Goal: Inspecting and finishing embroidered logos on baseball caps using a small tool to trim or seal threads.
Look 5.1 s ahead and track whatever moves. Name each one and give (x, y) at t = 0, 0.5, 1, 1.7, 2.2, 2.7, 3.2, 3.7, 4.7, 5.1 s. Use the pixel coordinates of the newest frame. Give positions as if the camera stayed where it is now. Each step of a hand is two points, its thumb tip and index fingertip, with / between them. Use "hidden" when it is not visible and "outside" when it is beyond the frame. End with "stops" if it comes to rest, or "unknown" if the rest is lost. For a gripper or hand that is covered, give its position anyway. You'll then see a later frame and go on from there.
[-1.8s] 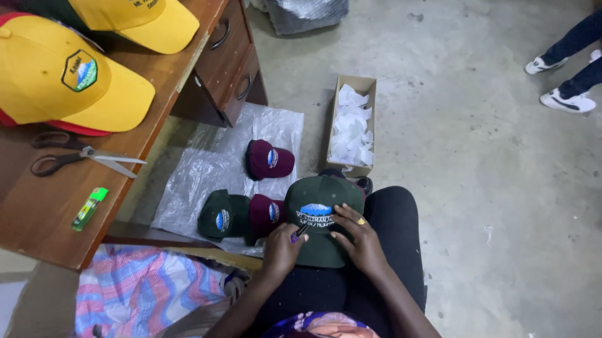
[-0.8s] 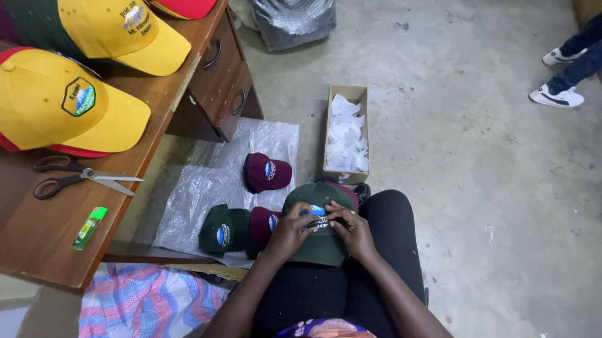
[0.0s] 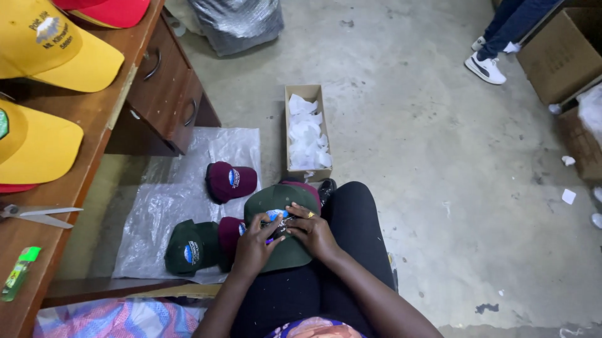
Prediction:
small purple thread snips: (273, 239) hidden hidden (261, 225) (264, 227) hidden hidden hidden hidden hidden
left hand: (281, 239)/(282, 215) (276, 232)/(280, 231) (273, 226)/(270, 224) (269, 234)/(269, 238) (273, 227)/(265, 217) (263, 238)/(279, 220) (272, 237)/(285, 221) (284, 271)/(276, 233) (288, 258)/(276, 252) (269, 244)/(269, 239)
right hand: (287, 231)/(285, 222) (288, 230)/(288, 222) (282, 235)/(284, 232) (281, 238)/(270, 228) (296, 217)/(293, 227) (296, 219)/(307, 230) (295, 216)/(308, 229) (294, 223)/(303, 229) (294, 280)/(283, 266) (295, 241)/(283, 238)

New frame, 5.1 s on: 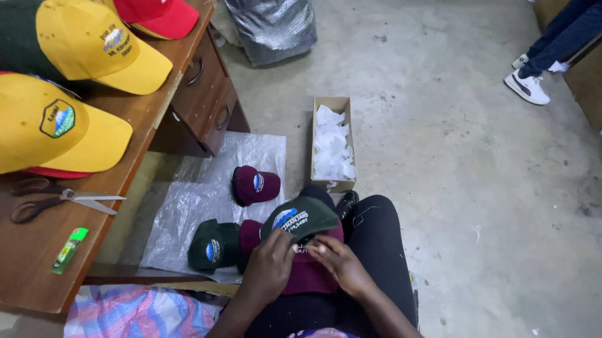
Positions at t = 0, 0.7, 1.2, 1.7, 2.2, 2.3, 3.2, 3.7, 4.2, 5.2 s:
dark green embroidered baseball cap: (299, 222) (272, 207) (291, 213) (319, 221) (312, 235) stops
small purple thread snips: hidden hidden hidden (314, 246) (277, 247) (280, 250) (286, 260) (290, 266) hidden hidden
left hand: (296, 248)/(296, 243) (248, 241)/(245, 238) (295, 255)/(295, 242) (324, 258)/(328, 230) (286, 244)/(279, 220) (287, 252)/(283, 227) (300, 265)/(293, 250) (301, 265)/(294, 251) (299, 265)/(293, 251) (295, 261)/(293, 249)
right hand: (320, 248)/(309, 244) (350, 213)/(341, 211) (314, 263)/(306, 227) (340, 250)/(319, 243) (340, 223)/(316, 217) (340, 223)/(312, 218) (330, 237)/(315, 229) (333, 241)/(316, 230) stops

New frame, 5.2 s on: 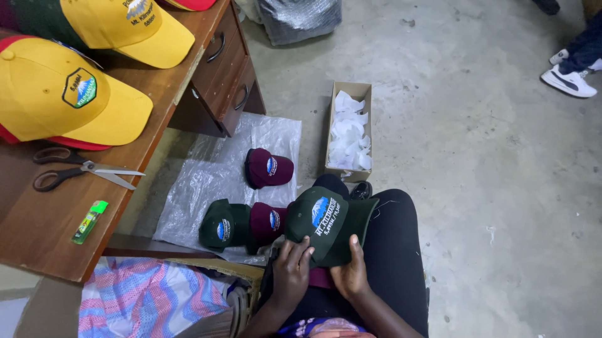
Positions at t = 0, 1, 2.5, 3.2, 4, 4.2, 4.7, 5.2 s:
right hand: (354, 236)/(335, 222) (353, 235)/(336, 226) (353, 234)/(336, 222) (358, 242)/(340, 224) (356, 243)/(335, 224) (359, 243)/(341, 225) (361, 246)/(344, 227) (363, 242)/(342, 225)

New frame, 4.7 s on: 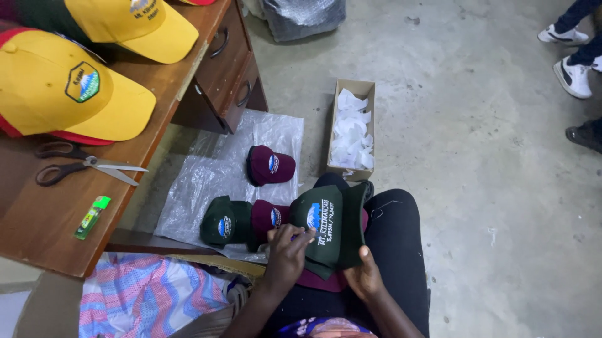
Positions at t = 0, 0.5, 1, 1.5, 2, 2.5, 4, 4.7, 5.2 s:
dark green embroidered baseball cap: (328, 227) (328, 224) (328, 224) (328, 223) (328, 224) (326, 224) (330, 215) (333, 219) (333, 221)
small purple thread snips: (299, 238) (304, 242) (305, 242) (306, 242) (308, 243) (310, 244) (300, 243) (305, 244) (304, 234)
left hand: (307, 240)/(316, 229) (316, 248)/(318, 233) (317, 247)/(319, 234) (318, 248)/(320, 233) (316, 249)/(320, 235) (321, 249)/(325, 235) (310, 250)/(318, 234) (311, 245)/(322, 232) (307, 240)/(322, 230)
right hand: (363, 246)/(345, 227) (365, 242)/(344, 224) (362, 244)/(342, 224) (361, 245)/(340, 225) (360, 246)/(339, 226) (354, 251)/(331, 234) (351, 272)/(339, 228) (355, 265)/(337, 236) (352, 266)/(336, 233)

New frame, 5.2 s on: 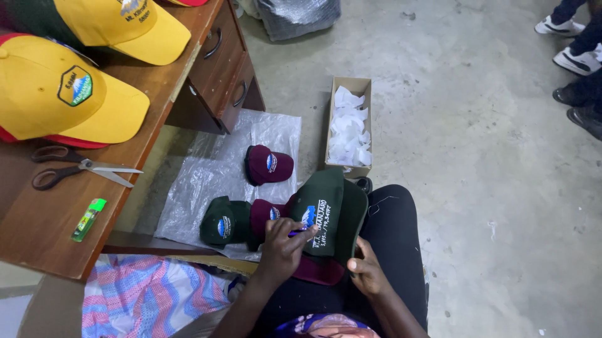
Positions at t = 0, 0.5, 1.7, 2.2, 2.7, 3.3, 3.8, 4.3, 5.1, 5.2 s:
right hand: (346, 262)/(331, 230) (347, 267)/(335, 233) (348, 270)/(340, 231) (347, 271)/(338, 231) (346, 275)/(339, 232) (345, 279)/(337, 233) (350, 281)/(335, 236) (347, 284)/(335, 238) (344, 288)/(331, 239) (345, 289)/(331, 237)

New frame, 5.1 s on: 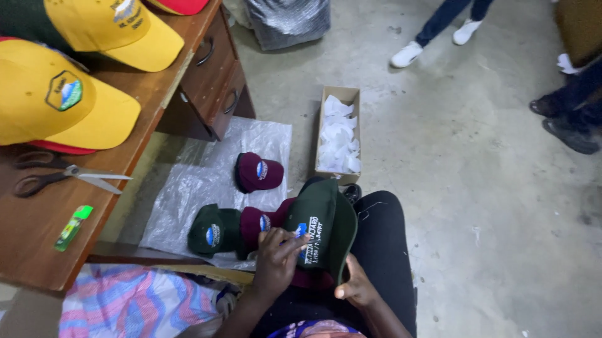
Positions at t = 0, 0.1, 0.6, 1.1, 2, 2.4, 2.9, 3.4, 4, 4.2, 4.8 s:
small purple thread snips: (293, 238) (295, 237) (295, 239) (294, 240) (295, 242) (293, 245) (293, 242) (292, 246) (299, 245) (301, 248) (294, 242)
right hand: (336, 293)/(324, 244) (337, 293)/(323, 242) (337, 294)/(328, 246) (339, 295)/(326, 243) (335, 296)/(326, 243) (330, 299)/(324, 242) (337, 300)/(330, 249) (336, 299)/(327, 244) (348, 267)/(333, 238) (350, 270)/(336, 236) (349, 272)/(337, 234)

